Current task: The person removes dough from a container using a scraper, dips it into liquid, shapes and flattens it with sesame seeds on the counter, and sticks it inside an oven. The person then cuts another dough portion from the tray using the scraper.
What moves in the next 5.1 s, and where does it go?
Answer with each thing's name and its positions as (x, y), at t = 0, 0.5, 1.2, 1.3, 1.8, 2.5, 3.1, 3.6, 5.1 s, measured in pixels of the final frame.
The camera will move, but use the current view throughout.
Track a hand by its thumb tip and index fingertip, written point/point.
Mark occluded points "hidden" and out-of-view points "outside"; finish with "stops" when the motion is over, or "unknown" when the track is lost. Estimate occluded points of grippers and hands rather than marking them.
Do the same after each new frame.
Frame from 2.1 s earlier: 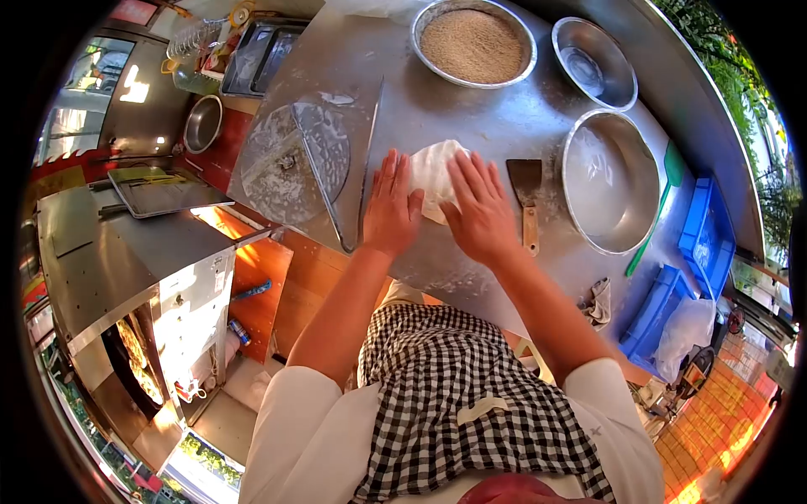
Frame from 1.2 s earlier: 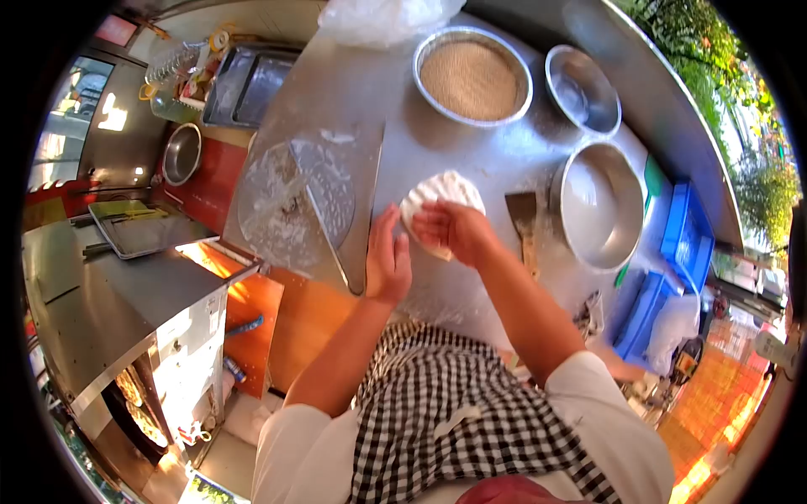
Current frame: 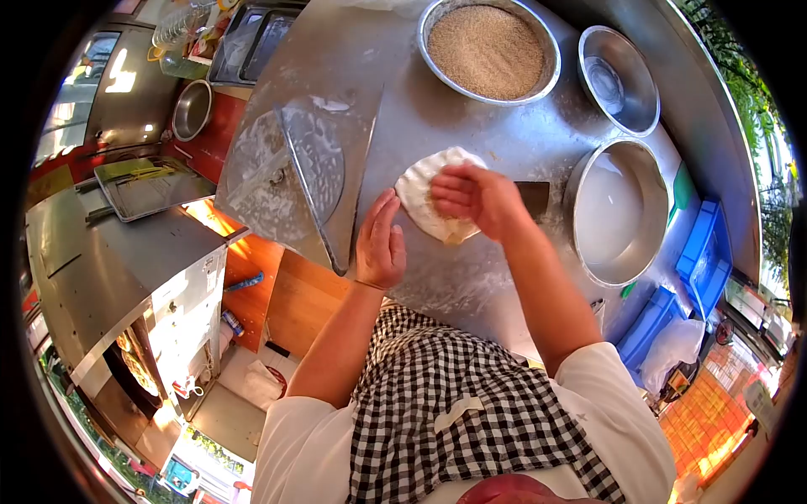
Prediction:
flattened round white dough: (439, 194) (442, 194) (459, 193) (462, 193) (470, 200) (450, 197) (452, 206) (459, 198) (467, 207)
left hand: (395, 226)/(397, 200) (408, 229)/(409, 200) (492, 256)/(492, 201) (498, 251)/(502, 196) (472, 205)/(471, 156) (447, 253)/(441, 204) (451, 223)/(452, 184) (499, 214)/(508, 171) (472, 207)/(455, 154)
right hand: (464, 163)/(444, 171) (470, 168)/(446, 170) (556, 199)/(535, 195) (559, 199)/(538, 195) (535, 177)/(510, 174) (455, 217)/(460, 177) (484, 207)/(497, 171) (523, 226)/(531, 202) (530, 208)/(512, 196)

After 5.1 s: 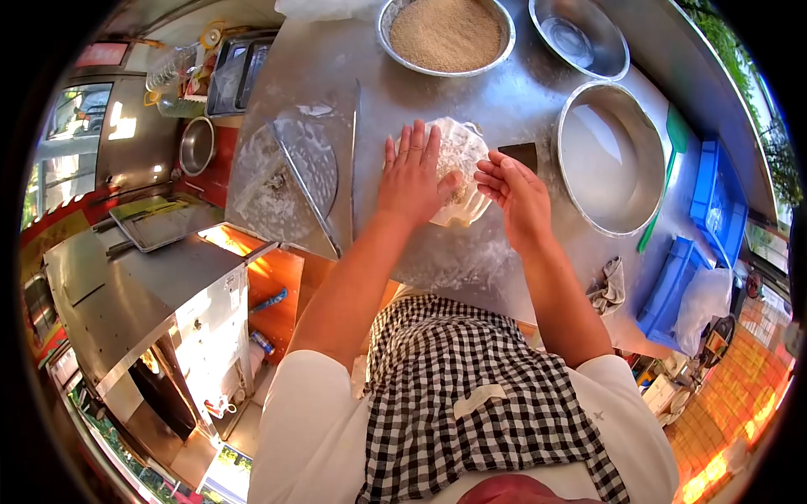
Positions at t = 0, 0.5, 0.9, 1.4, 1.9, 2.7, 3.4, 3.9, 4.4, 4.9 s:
flattened round white dough: (448, 173) (439, 172) (435, 170) (444, 172) (436, 175) (439, 175) (440, 175) (454, 163) (441, 170) (431, 179)
left hand: (456, 174)/(430, 128) (450, 243)/(440, 196) (483, 239)/(483, 190) (462, 196)/(445, 148) (449, 219)/(424, 169) (446, 239)/(429, 193) (400, 286)/(374, 251) (298, 335)/(281, 317) (307, 323)/(291, 307) (342, 282)/(329, 259)
right hand: (506, 159)/(490, 155) (496, 151)/(481, 150) (508, 138)/(494, 133) (510, 150)/(499, 144) (481, 157)/(481, 146) (487, 159)/(484, 149) (484, 161)/(483, 147) (489, 145)/(489, 140) (470, 167)/(490, 163) (464, 166)/(468, 170)

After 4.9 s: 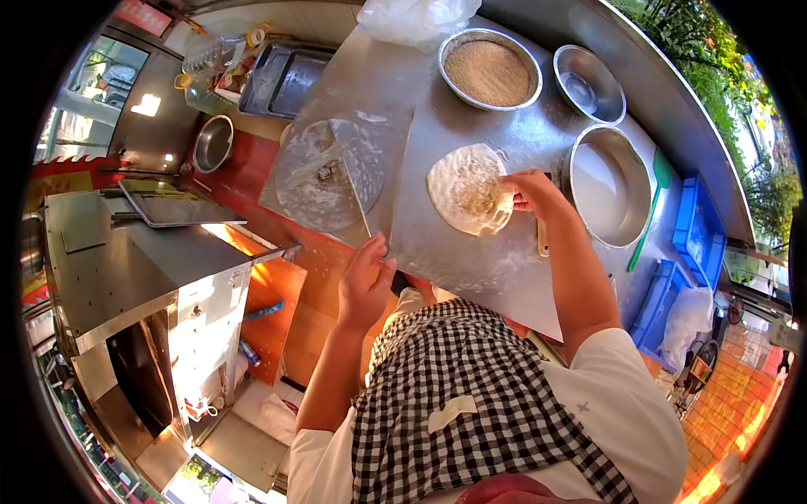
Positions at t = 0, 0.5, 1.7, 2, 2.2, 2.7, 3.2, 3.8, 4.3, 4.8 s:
flattened round white dough: (470, 189) (439, 188) (234, 387) (171, 417) (155, 407) (139, 409) (147, 395) (147, 386) (145, 386) (138, 390)
left hand: (392, 262)/(382, 240) (435, 195)/(441, 192) (214, 383)/(212, 364) (162, 421)/(152, 400) (151, 414)/(141, 397) (135, 404)/(130, 400) (142, 382)/(131, 376) (146, 387)/(138, 389) (139, 371)/(128, 367) (135, 377)/(127, 372)
right hand: (500, 180)/(501, 185) (437, 225)/(451, 221) (288, 420)/(281, 407) (232, 404)/(230, 393) (203, 391)/(202, 382) (169, 375)/(171, 367) (174, 397)/(174, 389) (172, 396)/(171, 387) (173, 389)/(173, 380) (172, 388)/(172, 380)

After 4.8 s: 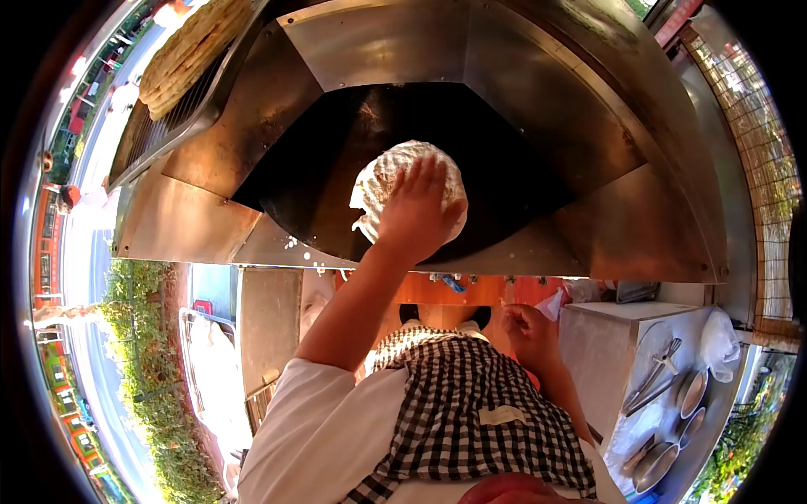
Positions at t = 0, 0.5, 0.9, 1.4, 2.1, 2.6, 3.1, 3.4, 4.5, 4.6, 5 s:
flattened round white dough: (407, 195) (419, 197) (423, 196) (436, 194) (451, 188) (466, 184) (483, 180) (491, 174) (501, 164) stops
left hand: (458, 202)/(439, 163) (382, 224)/(370, 193) (372, 218)/(368, 190) (377, 195)/(375, 175) (396, 217)/(401, 200) (428, 239)/(435, 208) (463, 237)/(466, 191) (512, 253)/(518, 203) (542, 194)/(530, 163) (540, 177)/(525, 159) (542, 168)/(544, 144)
right hand: (505, 318)/(508, 310) (492, 317)/(495, 305) (485, 322)/(489, 311) (484, 326)/(487, 314) (487, 318)/(491, 307) (492, 318)/(495, 306) (496, 317)/(499, 306) (499, 314)/(501, 306) (520, 313)/(520, 305) stops

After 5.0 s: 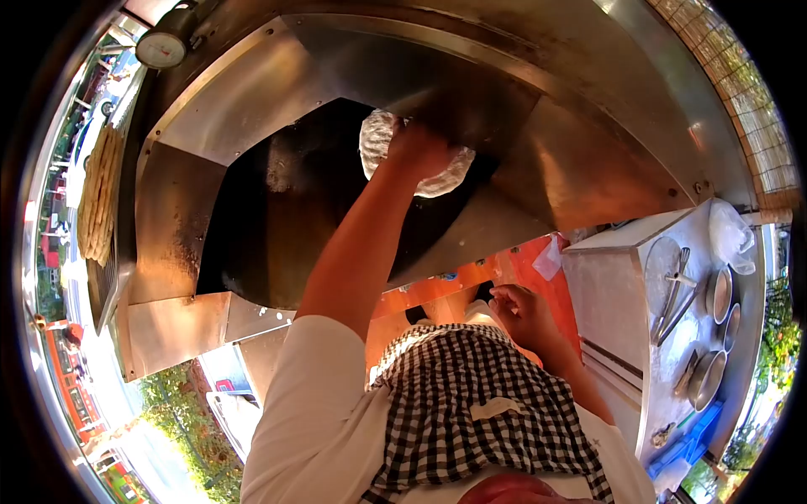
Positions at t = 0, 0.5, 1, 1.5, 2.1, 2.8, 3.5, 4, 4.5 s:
flattened round white dough: (415, 152) (409, 146) (414, 142) (405, 130) (407, 128) (410, 125) (410, 125) (410, 125) hidden
left hand: (461, 140)/(455, 113) (479, 192)/(465, 149) (477, 196)/(463, 151) (463, 152)/(445, 126) (450, 160)/(435, 129) (401, 189)/(377, 150) (396, 333)/(373, 311) (464, 390)/(459, 369) (581, 393)/(587, 376)

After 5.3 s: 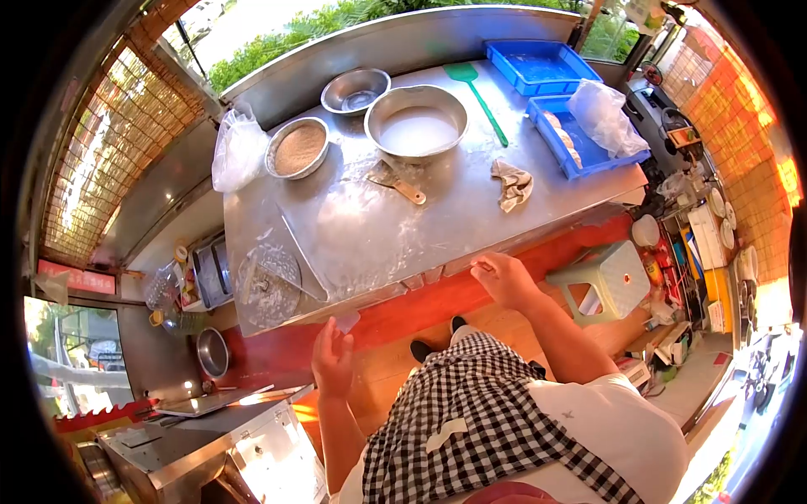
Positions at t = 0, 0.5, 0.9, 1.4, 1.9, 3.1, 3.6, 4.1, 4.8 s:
metal scraper with wooden handle: (395, 183) (395, 183) (392, 178) (425, 125) (454, 110) (591, 131) (589, 129) (600, 119) (593, 107)
left hand: (346, 338)/(333, 318) (372, 274)/(361, 264) (389, 270)/(385, 271) (369, 174)/(364, 172) (418, 138)/(407, 133) (562, 151)/(555, 147) (561, 154)/(553, 153) (556, 152)/(547, 149) (593, 148)/(582, 132)
right hand: (475, 271)/(476, 266) (448, 206)/(448, 200) (407, 194)/(413, 184) (439, 130)/(443, 127) (470, 112)/(466, 107) (600, 133)/(596, 131) (593, 128)/(589, 129) (608, 122)/(602, 119) (599, 107)/(594, 104)

